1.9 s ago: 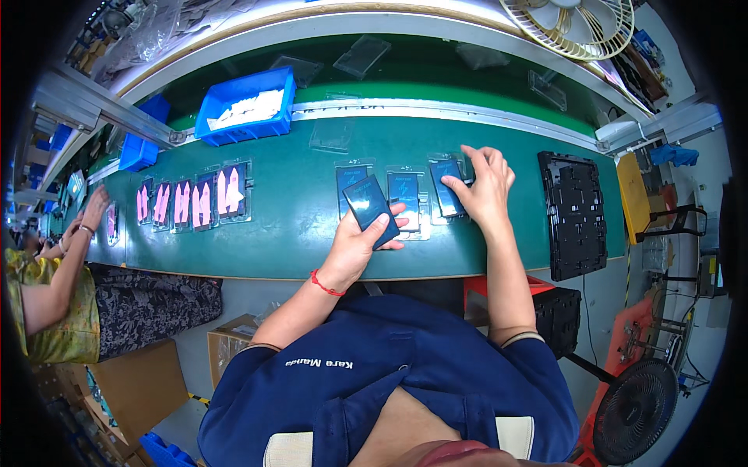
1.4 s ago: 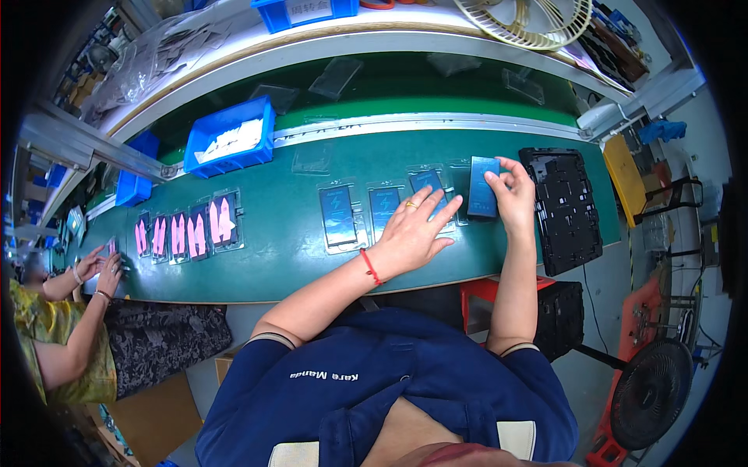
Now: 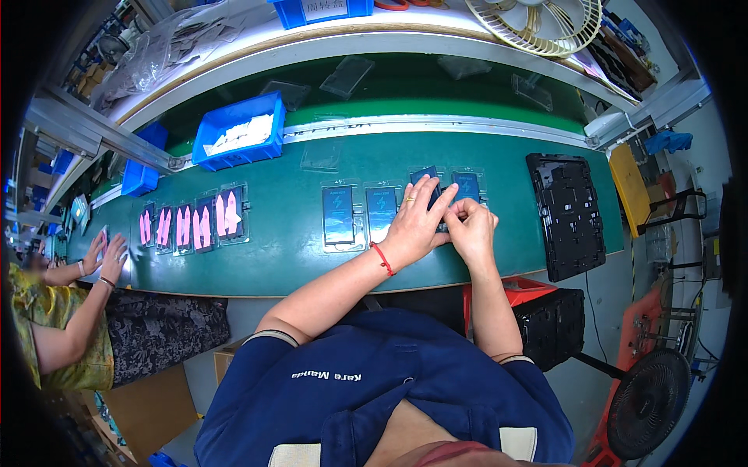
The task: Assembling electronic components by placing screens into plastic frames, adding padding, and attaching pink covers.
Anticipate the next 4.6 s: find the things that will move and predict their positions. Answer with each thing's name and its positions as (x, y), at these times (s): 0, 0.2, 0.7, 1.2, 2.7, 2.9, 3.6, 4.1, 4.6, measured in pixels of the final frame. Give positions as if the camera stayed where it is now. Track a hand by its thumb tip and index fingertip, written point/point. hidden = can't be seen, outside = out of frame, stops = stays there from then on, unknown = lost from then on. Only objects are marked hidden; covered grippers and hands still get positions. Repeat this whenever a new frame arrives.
dark phone screen: (424, 184) (424, 184) (451, 196) (363, 205) stops
bunch of white triangular pads: hidden hidden hidden hidden hidden (258, 130) (225, 114) (269, 160) (271, 217)
left hand: (446, 234)/(455, 186) (446, 232)/(457, 185) (450, 239)/(450, 188) (448, 235)/(447, 183) (258, 133)/(261, 124) (256, 128)/(257, 121) (225, 109)/(225, 109) (267, 156)/(267, 150) (275, 210)/(268, 199)
right hand: (441, 210)/(451, 215) (446, 212)/(453, 201) (459, 212)/(472, 200) (442, 207)/(451, 193) unknown

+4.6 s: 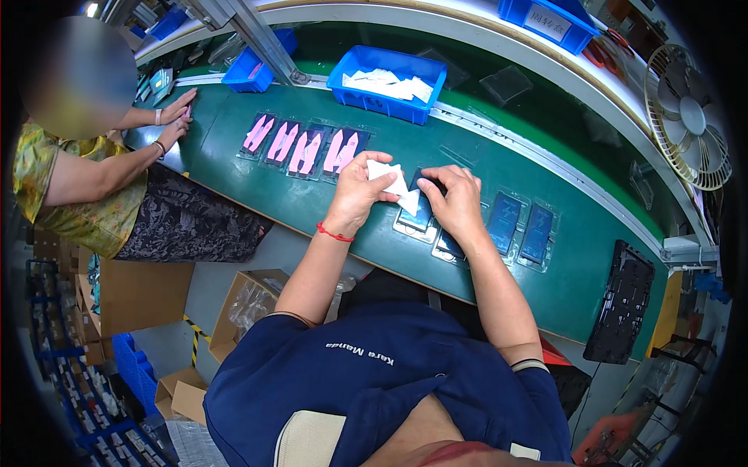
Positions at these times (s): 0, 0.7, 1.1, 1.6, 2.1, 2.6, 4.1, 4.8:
bunch of white triangular pads: (387, 177) (450, 206) (464, 209) (401, 84) hidden hidden hidden hidden
white triangular pad: (410, 202) (399, 205) (399, 205) (399, 205) (390, 208) (333, 174) stops
white triangular pad: hidden (458, 213) (487, 224) (473, 220) stops
white triangular pad: hidden hidden hidden (537, 239) (455, 206) stops
left hand: (396, 174)/(392, 159) (462, 211)/(461, 198) (467, 210)/(472, 199) (416, 99)/(421, 84) (448, 238)/(428, 189) (353, 155)/(342, 127) (275, 57)/(270, 56) (277, 54)/(271, 53)
right hand: (426, 180)/(430, 172) (470, 218)/(479, 212) (503, 218)/(513, 215) (535, 233)/(548, 224) (478, 273)/(499, 220) (456, 253)/(474, 208) (421, 241)/(442, 199) (419, 242)/(441, 202)

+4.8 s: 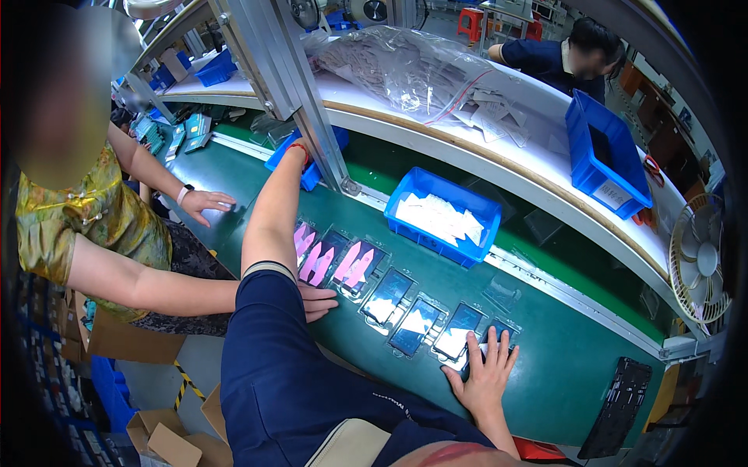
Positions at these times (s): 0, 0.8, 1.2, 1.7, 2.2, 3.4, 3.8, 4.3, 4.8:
dark phone screen in clear plastic frame: (387, 295) (387, 295) (387, 295) (387, 295) (387, 295) (387, 295) (387, 295) (387, 295) (360, 281)
dark phone screen in clear plastic frame: (415, 327) (415, 327) (415, 327) (415, 327) (415, 327) (415, 327) (415, 327) (415, 327) (393, 308)
dark phone screen: (458, 332) (458, 332) (458, 332) (458, 332) (458, 332) (458, 332) (458, 332) (458, 332) (424, 321)
dark phone screen: (497, 340) (497, 340) (497, 340) (497, 340) (497, 340) (497, 340) (497, 340) (497, 340) (454, 331)
stack of pink covers: hidden (265, 149) (368, 255) (393, 357) (338, 337) (406, 352) (423, 358) (361, 202) (375, 219)
pink cover: hidden hidden hidden (398, 324) (385, 296) (393, 302) (393, 302) (393, 302) (370, 281)
pink cover: hidden hidden hidden hidden (338, 326) (434, 340) (434, 340) (434, 340) (412, 319)
pink cover: hidden hidden hidden hidden hidden (460, 351) (474, 358) (474, 358) (436, 334)
pink cover: hidden hidden hidden hidden hidden hidden (454, 348) (485, 345) (451, 323)
left hand: (320, 139)/(314, 136) (257, 151)/(253, 150) (368, 264)/(367, 241) (382, 319)/(408, 308) (339, 325)/(350, 311) (415, 347)/(421, 320) (432, 351)/(442, 324) (368, 199)/(360, 178) (394, 300)/(381, 273)
right hand: (446, 371)/(472, 337) (469, 347)/(494, 318) (425, 279)/(434, 262) (416, 304)/(413, 290) (403, 278)/(414, 260) (469, 313)/(481, 302) (463, 332)/(472, 326) (476, 357)/(504, 324) (424, 362)/(435, 324)

